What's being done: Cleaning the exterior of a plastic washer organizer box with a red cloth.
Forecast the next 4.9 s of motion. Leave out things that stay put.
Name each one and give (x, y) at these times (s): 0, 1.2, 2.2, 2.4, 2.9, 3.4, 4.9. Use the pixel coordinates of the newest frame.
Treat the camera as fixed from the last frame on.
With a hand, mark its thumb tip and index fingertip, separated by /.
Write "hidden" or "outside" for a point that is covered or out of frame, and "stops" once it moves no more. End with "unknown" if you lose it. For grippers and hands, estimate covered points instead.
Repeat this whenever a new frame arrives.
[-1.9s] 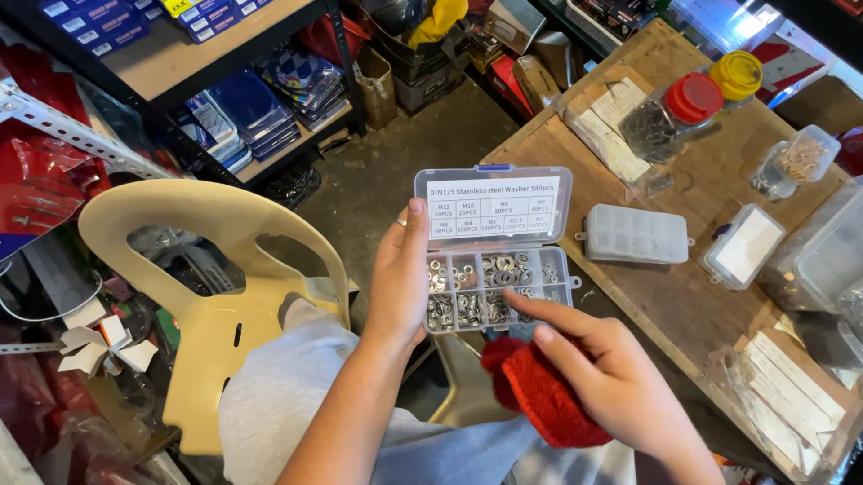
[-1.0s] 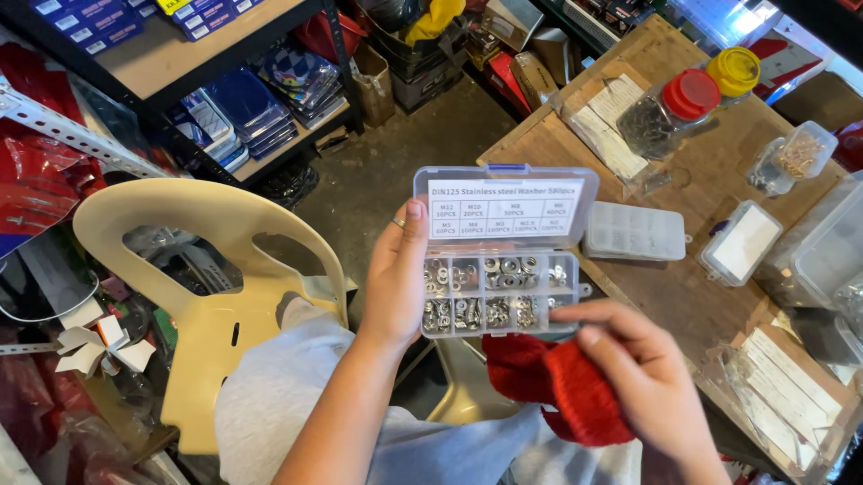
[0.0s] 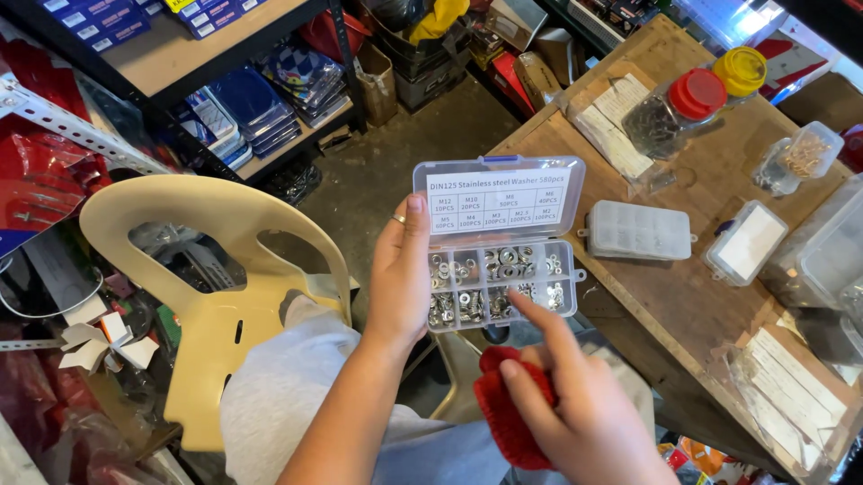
clear plastic washer organizer box: (499, 245) (495, 246) (496, 249) (492, 246) (478, 238) (479, 236) (490, 246)
red cloth: (512, 408) (525, 390) (542, 380) (545, 377) (535, 366) (531, 362) (551, 372)
left hand: (410, 205)/(449, 196) (409, 207)/(448, 200) (407, 211)/(448, 200) (398, 209)/(438, 197) (386, 202)/(427, 191) (385, 201)/(428, 187) (388, 210)/(433, 202)
right hand: (513, 377)/(516, 298) (527, 357)/(504, 326) (554, 356)/(533, 303) (563, 360)/(540, 305) (536, 348)/(520, 286) (537, 340)/(521, 286) (578, 360)/(550, 325)

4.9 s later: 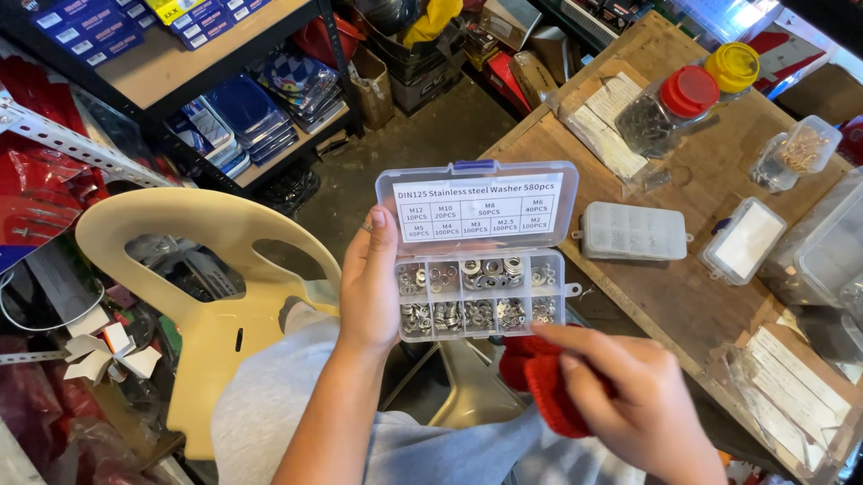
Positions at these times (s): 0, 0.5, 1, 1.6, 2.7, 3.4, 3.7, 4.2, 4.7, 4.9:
red cloth: (543, 379) (521, 370) (549, 363) (548, 360) (559, 338) (583, 346) (593, 348) (581, 358) (573, 357) (579, 348)
left hand: (373, 218)/(421, 208) (364, 214)/(409, 196) (369, 215)/(412, 195) (386, 215)/(429, 198) stops
right hand: (571, 366)/(541, 331) (539, 359)/(513, 320) (581, 330)/(558, 278) (557, 316)/(542, 264) (547, 305)/(544, 284) (617, 274)/(587, 275) (634, 274)/(609, 274) (622, 301)/(593, 291) (612, 279)/(586, 264) (606, 289)/(612, 271)

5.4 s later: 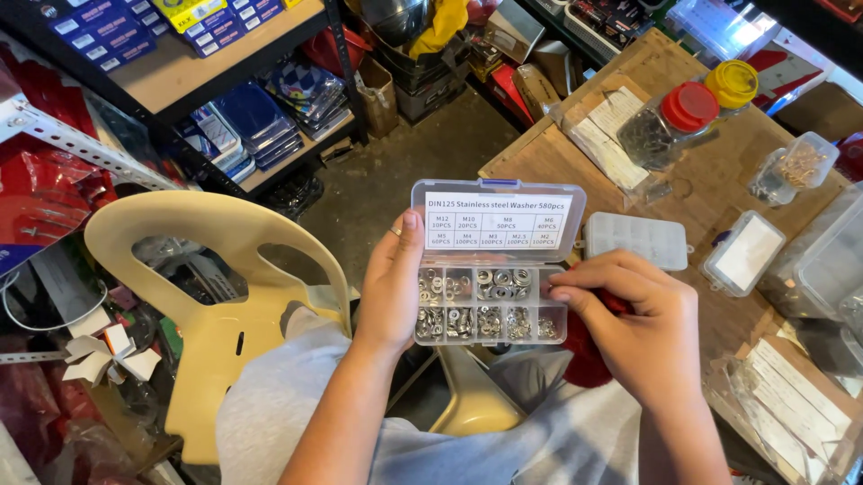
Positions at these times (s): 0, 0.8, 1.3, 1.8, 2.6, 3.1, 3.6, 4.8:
red cloth: (587, 348) (564, 353) (560, 354) (559, 356) (559, 354) (571, 362) (563, 345) (563, 345)
small steel washer: hidden hidden hidden hidden hidden (496, 287) (532, 266) (517, 277)
right hand: (559, 295)/(557, 283) (525, 298)/(521, 287) (511, 295)/(518, 293) (513, 296)/(517, 297) (516, 299)/(516, 294) (520, 304)/(507, 292) (550, 269)/(548, 266) (541, 295)/(526, 277)

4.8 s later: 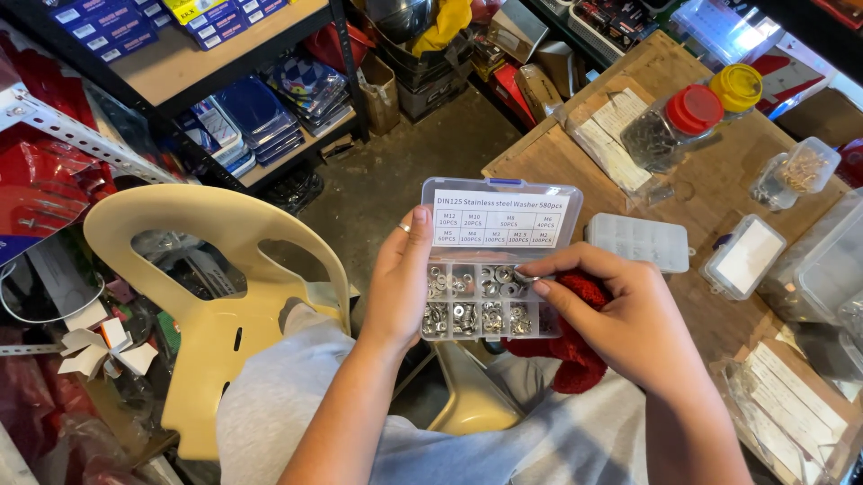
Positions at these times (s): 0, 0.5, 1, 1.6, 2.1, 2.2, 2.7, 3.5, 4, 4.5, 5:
clear plastic washer organizer box: (498, 260) (496, 260) (497, 259) (498, 262) (495, 257) (497, 258) (502, 260) (506, 259) (506, 272) stops
red cloth: (568, 345) (566, 345) (568, 347) (569, 348) (568, 345) (583, 335) (577, 284) (630, 257) (569, 240) (532, 232) (509, 230)
left hand: (415, 216)/(456, 211) (414, 216)/(457, 211) (417, 215)/(457, 211) (420, 217)/(458, 211) (414, 215)/(454, 211) (410, 214)/(452, 211) (413, 220)/(452, 209) (419, 220)/(459, 211) (433, 226)/(470, 223) (454, 232)/(484, 227) (435, 230)/(472, 236)
right hand: (546, 294)/(532, 276) (544, 287)/(538, 271) (546, 286)/(537, 273) (542, 290)/(535, 275) (544, 286)/(529, 266) (578, 273)/(567, 248) (603, 274)/(610, 238) (674, 249)/(689, 227) (565, 212)/(576, 182) (528, 215)/(528, 204) (502, 209)/(512, 200)

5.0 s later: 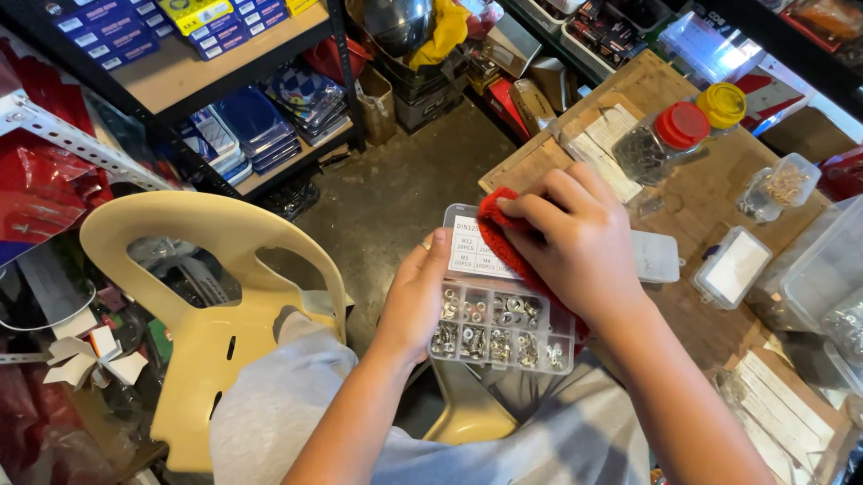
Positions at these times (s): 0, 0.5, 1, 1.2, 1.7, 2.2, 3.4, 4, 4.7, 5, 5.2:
clear plastic washer organizer box: (507, 287) (498, 285) (482, 274) (475, 268) (502, 271) (497, 268) (478, 265) (486, 263) (489, 264) (486, 263) (482, 261)
red cloth: (508, 240) (471, 247) (521, 237) (550, 265) (570, 348) (558, 367) (443, 427) (452, 407) (449, 403) (468, 403) (475, 396)
left hand: (435, 239)/(471, 245) (425, 235)/(464, 253) (408, 228)/(445, 238) (396, 226)/(435, 231) (400, 231)/(448, 224) (395, 241)/(447, 226) (379, 247)/(430, 236) (383, 243)/(434, 234) (392, 238)/(441, 228) (388, 236)/(437, 227) (386, 235)/(436, 221)
right hand: (502, 220)/(512, 212) (458, 252)/(456, 236) (505, 274)/(497, 254) (556, 275)/(537, 253) (607, 315)/(598, 292) (592, 337)/(603, 315) (453, 424)/(441, 340) (462, 413)/(447, 347) (456, 401)/(442, 345) (486, 399)/(478, 342) (488, 394)/(475, 330)

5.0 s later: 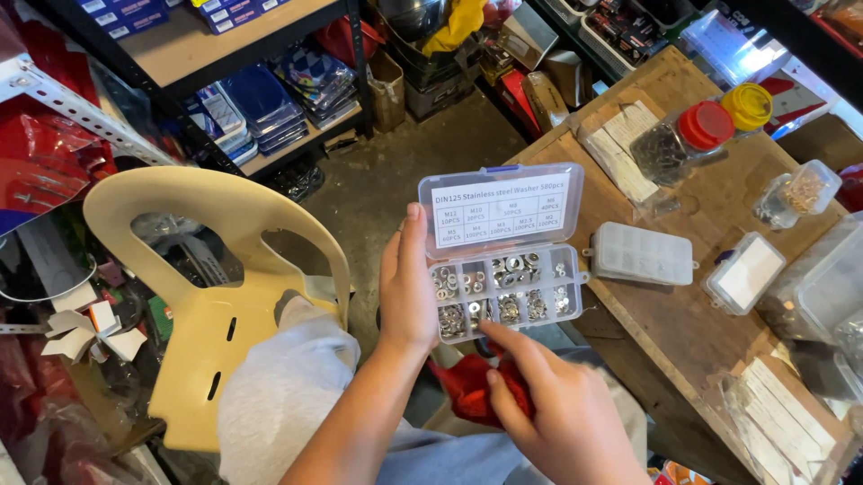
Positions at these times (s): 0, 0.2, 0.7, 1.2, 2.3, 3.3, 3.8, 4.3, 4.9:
clear plastic washer organizer box: (503, 251) (499, 249) (500, 252) (501, 251) (523, 286) (546, 303) (541, 300) (563, 298) (576, 295)
red cloth: (479, 389) (485, 383) (484, 382) (477, 382) (521, 366) (525, 386) (531, 380) (543, 378) (531, 382)
left hand: (405, 218)/(454, 213) (404, 217)/(453, 207) (407, 218)/(452, 213) (406, 216)/(453, 210) (445, 237)/(492, 227) (498, 294)/(509, 205) (504, 294)/(536, 230) (548, 314)/(584, 300) (554, 331)/(582, 307)
right hand: (497, 387)/(491, 330) (499, 382)/(488, 318) (499, 384)/(490, 322) (494, 383)/(475, 328) (533, 350)/(606, 277) (599, 348)/(616, 289) (595, 332)/(593, 292) (622, 323)/(624, 266) (561, 329)/(601, 263)

